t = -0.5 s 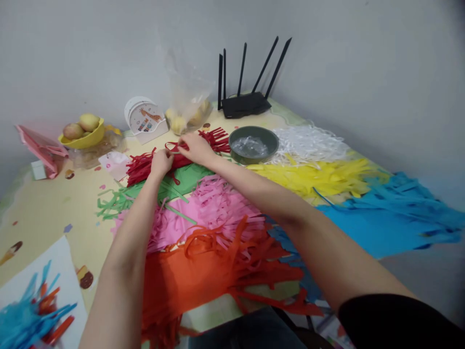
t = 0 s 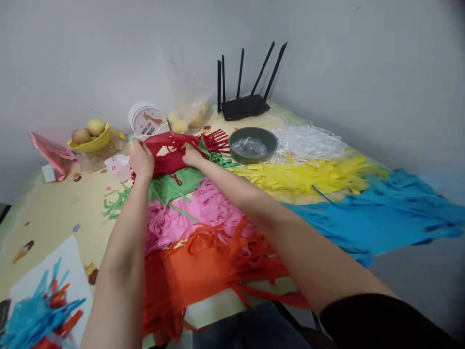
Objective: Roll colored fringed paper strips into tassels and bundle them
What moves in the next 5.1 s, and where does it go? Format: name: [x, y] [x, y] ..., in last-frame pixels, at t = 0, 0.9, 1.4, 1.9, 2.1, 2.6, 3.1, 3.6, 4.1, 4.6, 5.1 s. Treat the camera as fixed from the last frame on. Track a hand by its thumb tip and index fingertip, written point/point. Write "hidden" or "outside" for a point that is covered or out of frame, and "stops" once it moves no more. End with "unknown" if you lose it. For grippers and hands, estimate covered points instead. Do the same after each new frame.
red fringed paper sheet: [161, 145] [102, 238] outside outside outside outside outside outside outside outside outside
left hand: [143, 146]/[144, 143] [78, 270]/[84, 254] outside outside outside unknown

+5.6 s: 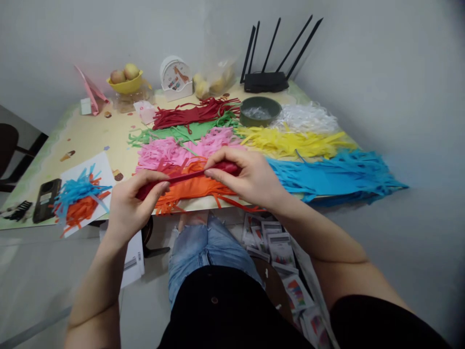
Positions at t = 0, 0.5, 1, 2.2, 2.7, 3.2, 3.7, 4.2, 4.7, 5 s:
red fringed paper sheet: [187, 176] [185, 176] [190, 184] [189, 166] [211, 140] [204, 155] [198, 166] [193, 171] [196, 167] [191, 176]
small clear plastic ring: hidden hidden hidden hidden hidden hidden hidden [247, 100] [191, 150] [185, 159]
left hand: [167, 184]/[165, 183] [164, 183]/[165, 180] [168, 195]/[169, 200] [178, 169]/[187, 164] [187, 147]/[190, 145] [179, 165]/[177, 171] [180, 165]/[177, 166] [178, 163]/[174, 163] [190, 158]/[189, 157] [183, 167]/[185, 166]
right hand: [205, 173]/[205, 171] [205, 176]/[198, 172] [211, 187]/[206, 189] [187, 176]/[187, 174] [199, 146]/[194, 144] [245, 108]/[249, 105] [254, 108]/[254, 107] [249, 106]/[245, 104] [192, 154]/[191, 154] [187, 164]/[187, 163]

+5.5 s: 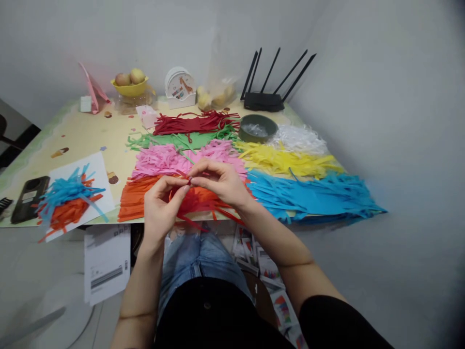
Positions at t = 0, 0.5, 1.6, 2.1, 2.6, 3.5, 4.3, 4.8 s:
red fringed paper sheet: [193, 198] [191, 203] [182, 197] [38, 154] [74, 175] stops
red fringed paper sheet: [193, 123] [193, 123] [193, 123] [193, 123] [193, 123] [202, 122] [198, 119] [191, 107]
small clear plastic ring: [190, 180] [185, 184] [174, 178] hidden hidden hidden hidden hidden
left hand: [189, 186]/[186, 186] [183, 188]/[185, 186] [177, 183]/[170, 187] [73, 168]/[75, 168] [146, 144]/[147, 146] [199, 124]/[196, 125] [193, 118]/[194, 116] [174, 103]/[176, 101]
right hand: [189, 183]/[189, 181] [187, 187]/[189, 184] [177, 167]/[180, 173] [190, 154]/[188, 158] [209, 126]/[206, 127] [213, 125]/[210, 126] [197, 130]/[198, 131] [198, 116]/[200, 115]

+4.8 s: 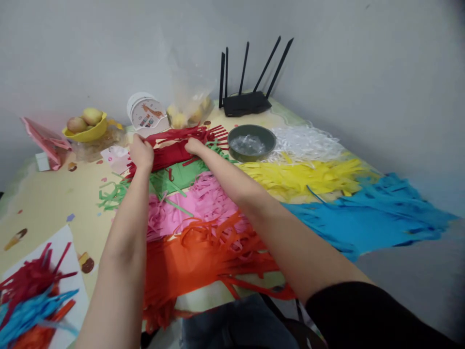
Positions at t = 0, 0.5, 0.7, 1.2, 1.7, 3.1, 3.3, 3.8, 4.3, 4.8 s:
red fringed paper sheet: [166, 140] [9, 135] outside [102, 348] outside hidden hidden outside outside hidden
left hand: [143, 144]/[145, 140] outside outside [67, 339]/[82, 312] outside unknown
right hand: [177, 147]/[180, 144] [188, 136]/[190, 139] [187, 139]/[184, 148] [146, 278]/[133, 272] outside unknown

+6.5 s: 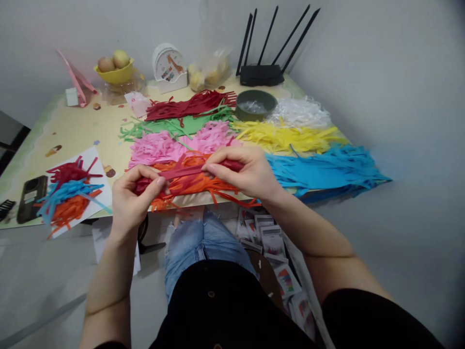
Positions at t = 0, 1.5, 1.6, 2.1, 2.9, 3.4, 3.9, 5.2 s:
red fringed paper sheet: [184, 172] [194, 183] [194, 181] [191, 179] [202, 136] [199, 165] [197, 168] [181, 177]
left hand: [163, 179]/[159, 184] [186, 186]/[189, 183] [190, 184]/[189, 190] [183, 179]/[187, 175] [181, 139]/[183, 143] [176, 160]/[175, 164] [178, 160]/[175, 163] [159, 169]/[155, 170]
right hand: [206, 169]/[203, 173] [210, 180]/[200, 187] [212, 181]/[202, 187] [190, 181]/[192, 184] [198, 141]/[191, 144] [244, 106]/[249, 102] [250, 109]/[251, 107] [251, 105]/[252, 103]

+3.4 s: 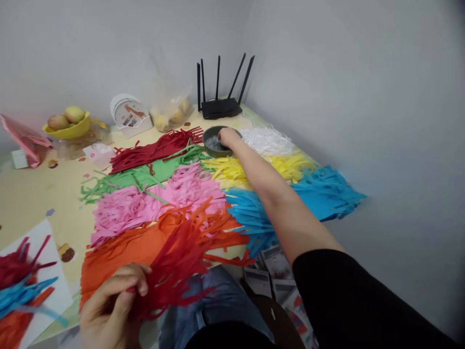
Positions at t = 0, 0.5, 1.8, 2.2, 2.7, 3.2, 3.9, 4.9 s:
red fringed paper sheet: [169, 271] [170, 263] [148, 293] [157, 286] [161, 274] [130, 278] [124, 306] [133, 323]
small clear plastic ring: hidden hidden hidden [223, 134] [155, 239] [141, 233] [111, 286] [111, 310]
left hand: [135, 282]/[134, 285] [143, 261]/[139, 264] [113, 294]/[108, 295] [122, 291]/[115, 290] [143, 259]/[140, 255] [117, 243]/[114, 241] [112, 278]/[109, 276] [117, 299]/[116, 297]
right hand: [213, 145]/[218, 140] [221, 147]/[221, 144] [220, 144]/[220, 141] [226, 138]/[222, 133] [158, 242]/[161, 225] [138, 245]/[149, 226] [99, 313]/[119, 269] [105, 331]/[121, 297]

